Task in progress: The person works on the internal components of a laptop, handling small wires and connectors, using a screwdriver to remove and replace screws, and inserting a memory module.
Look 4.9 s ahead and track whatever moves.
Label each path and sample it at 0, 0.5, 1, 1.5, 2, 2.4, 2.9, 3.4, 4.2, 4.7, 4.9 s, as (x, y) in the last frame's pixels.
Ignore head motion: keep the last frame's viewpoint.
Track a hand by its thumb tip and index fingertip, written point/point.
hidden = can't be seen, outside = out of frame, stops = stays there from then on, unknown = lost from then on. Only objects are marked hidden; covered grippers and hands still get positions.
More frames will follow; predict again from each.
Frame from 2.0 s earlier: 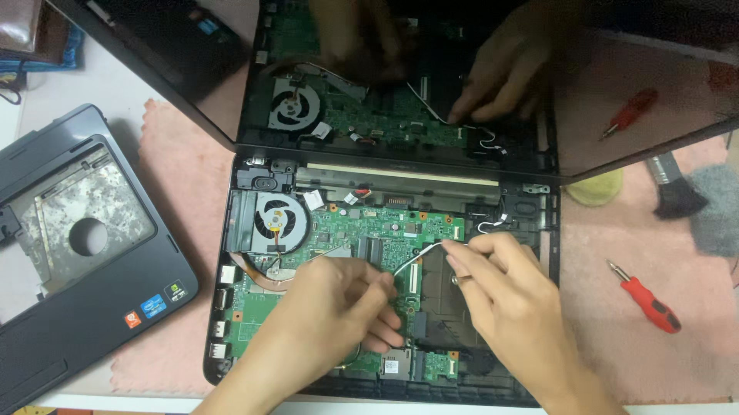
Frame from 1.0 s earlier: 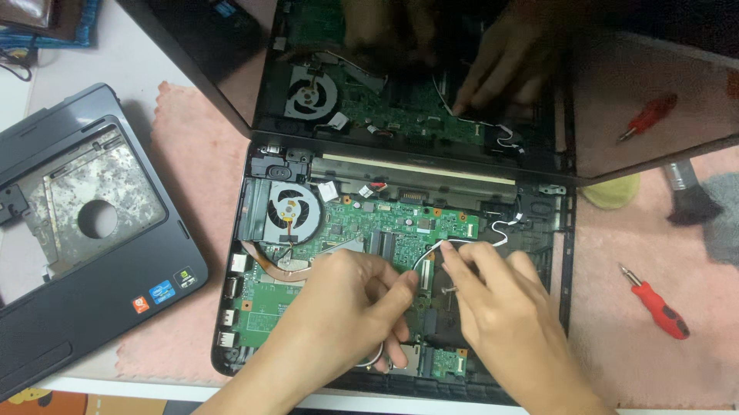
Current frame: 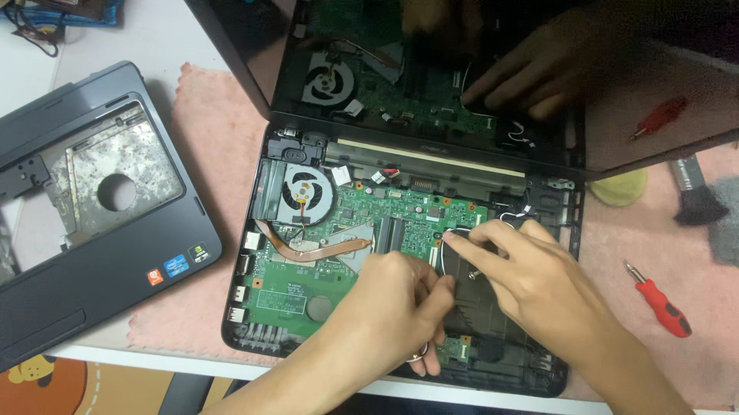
thin silver precision screwdriver: (475, 274) hidden hidden hidden hidden (511, 269) (529, 237) (501, 248) (497, 252) (497, 259) (505, 255)
left hand: (455, 280)/(440, 327) (467, 283)/(453, 326) (470, 284)/(456, 329) (481, 279)/(473, 325) (466, 284)/(452, 337) (445, 287)/(433, 338) (441, 295)/(441, 335) (442, 289)/(434, 330) (451, 289)/(442, 330) stops
right hand: (490, 265)/(449, 240) (472, 261)/(451, 236) (481, 244)/(452, 232) (477, 244)/(469, 237) (477, 243)/(468, 237) (525, 246)/(464, 211) (496, 239)/(484, 244) (478, 247)/(464, 244) (471, 245)/(458, 250) (468, 249)/(458, 262) (479, 248)/(466, 242)

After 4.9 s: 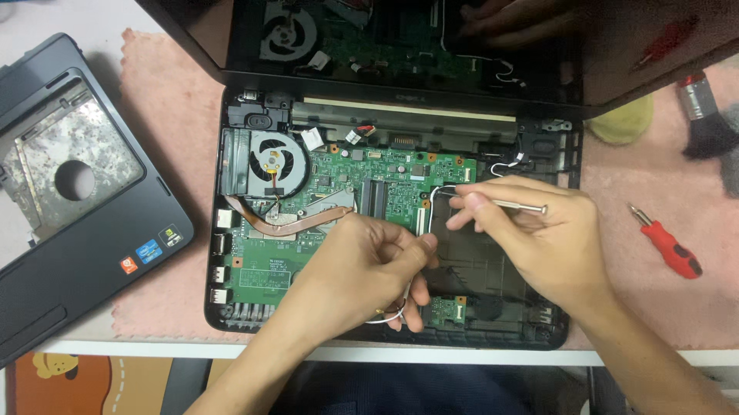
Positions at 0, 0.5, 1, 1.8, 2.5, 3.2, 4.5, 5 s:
white and black antenna cable: (433, 196) (432, 197) (433, 197) (433, 197) (430, 200) (433, 197) (432, 211) (441, 240)
thin silver precision screwdriver: (499, 202) (485, 207) (481, 213) (478, 213) (478, 222) (477, 229) hidden hidden
left hand: (439, 242)/(434, 282) (439, 241)/(430, 286) (434, 247)/(427, 289) (440, 242)/(427, 290) (437, 244)/(428, 294) (442, 278)/(451, 301) (408, 278)/(439, 259) (431, 268)/(432, 273)
right hand: (470, 197)/(456, 192) (460, 198)/(455, 194) (457, 201)/(447, 192) (457, 206)/(448, 197) (451, 221)/(440, 206) (524, 255)/(487, 235) (478, 285)/(458, 284) (499, 283)/(461, 278)

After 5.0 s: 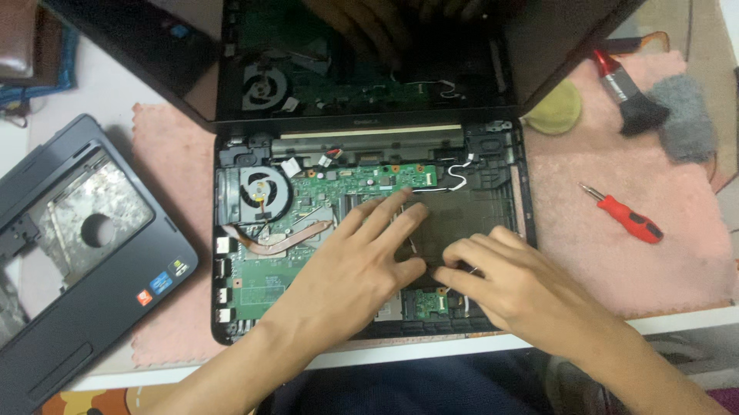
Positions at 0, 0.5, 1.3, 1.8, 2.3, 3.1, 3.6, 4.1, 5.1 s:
white and black antenna cable: (413, 240) (406, 213) (402, 217) (425, 189) (405, 210) (401, 209) (397, 223) (418, 196) (415, 260)
left hand: (406, 265)/(409, 270) (389, 277)/(417, 249) (372, 258)/(405, 240) (385, 249)/(394, 259) (331, 239)/(386, 217) (363, 226)/(391, 227) (402, 225)/(405, 178) (392, 251)/(419, 185) (405, 258)/(458, 181)
right hand: (472, 272)/(436, 272) (459, 278)/(435, 267) (465, 254)/(433, 248) (463, 270)/(427, 264) (466, 268)/(428, 247) (426, 249)/(426, 248) (421, 275)/(421, 264) (438, 265)/(406, 256) (473, 273)/(418, 264)

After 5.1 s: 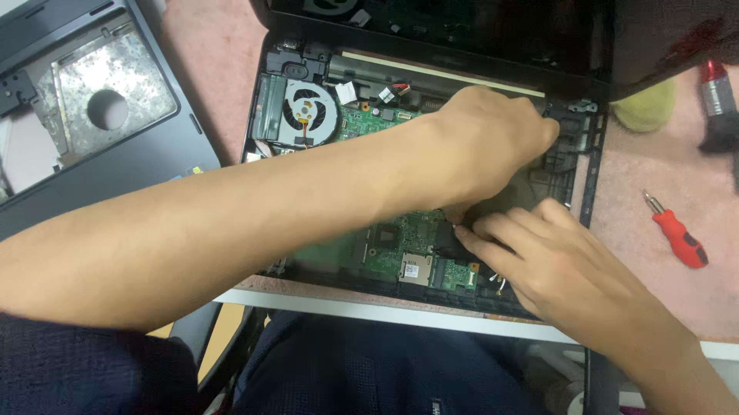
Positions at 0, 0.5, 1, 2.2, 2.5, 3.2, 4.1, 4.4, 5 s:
white and black antenna cable: (454, 226) (458, 233) (460, 234) (472, 244) (484, 254) stops
left hand: (441, 221)/(520, 152) (446, 223)/(503, 160) (442, 227)/(504, 156) (465, 248)/(517, 178) (464, 254)/(506, 180) (477, 254)/(496, 172) (469, 249)/(484, 167) (466, 250)/(482, 160) (469, 251)/(484, 166)
right hand: (518, 252)/(462, 230) (515, 262)/(475, 246) (509, 259)/(480, 241) (558, 258)/(489, 253) (519, 290)/(502, 262) (519, 282)/(502, 273) (539, 274)/(505, 272) (537, 271)/(494, 270) (512, 283)/(498, 281)

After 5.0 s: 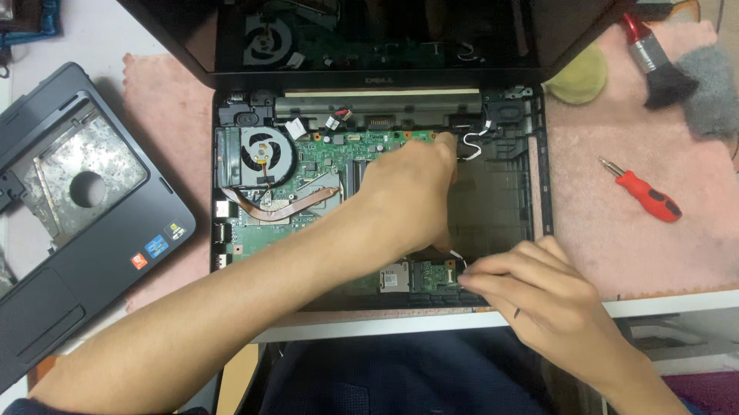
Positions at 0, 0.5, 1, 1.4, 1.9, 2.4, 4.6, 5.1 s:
white and black antenna cable: (456, 255) (453, 254) (410, 176) stops
left hand: (441, 256)/(439, 175) (441, 253)/(444, 203) (281, 154)/(275, 159) (199, 122)/(159, 65) (227, 106)/(213, 83) (250, 105)/(257, 94) (214, 81)/(260, 89) (177, 169)/(186, 171)
right hand: (479, 281)/(464, 281) (571, 239)/(551, 207) (611, 186)/(606, 167) (609, 147)/(600, 129) (628, 210)/(632, 187) (611, 182)/(612, 156) outside outside

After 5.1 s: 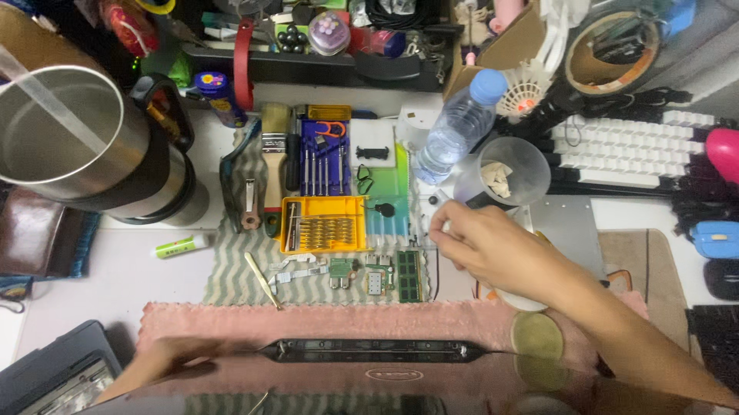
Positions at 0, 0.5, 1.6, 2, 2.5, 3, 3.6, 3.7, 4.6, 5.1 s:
right hand: (438, 239)/(443, 244) (638, 395)/(628, 394) outside outside outside outside outside outside outside outside

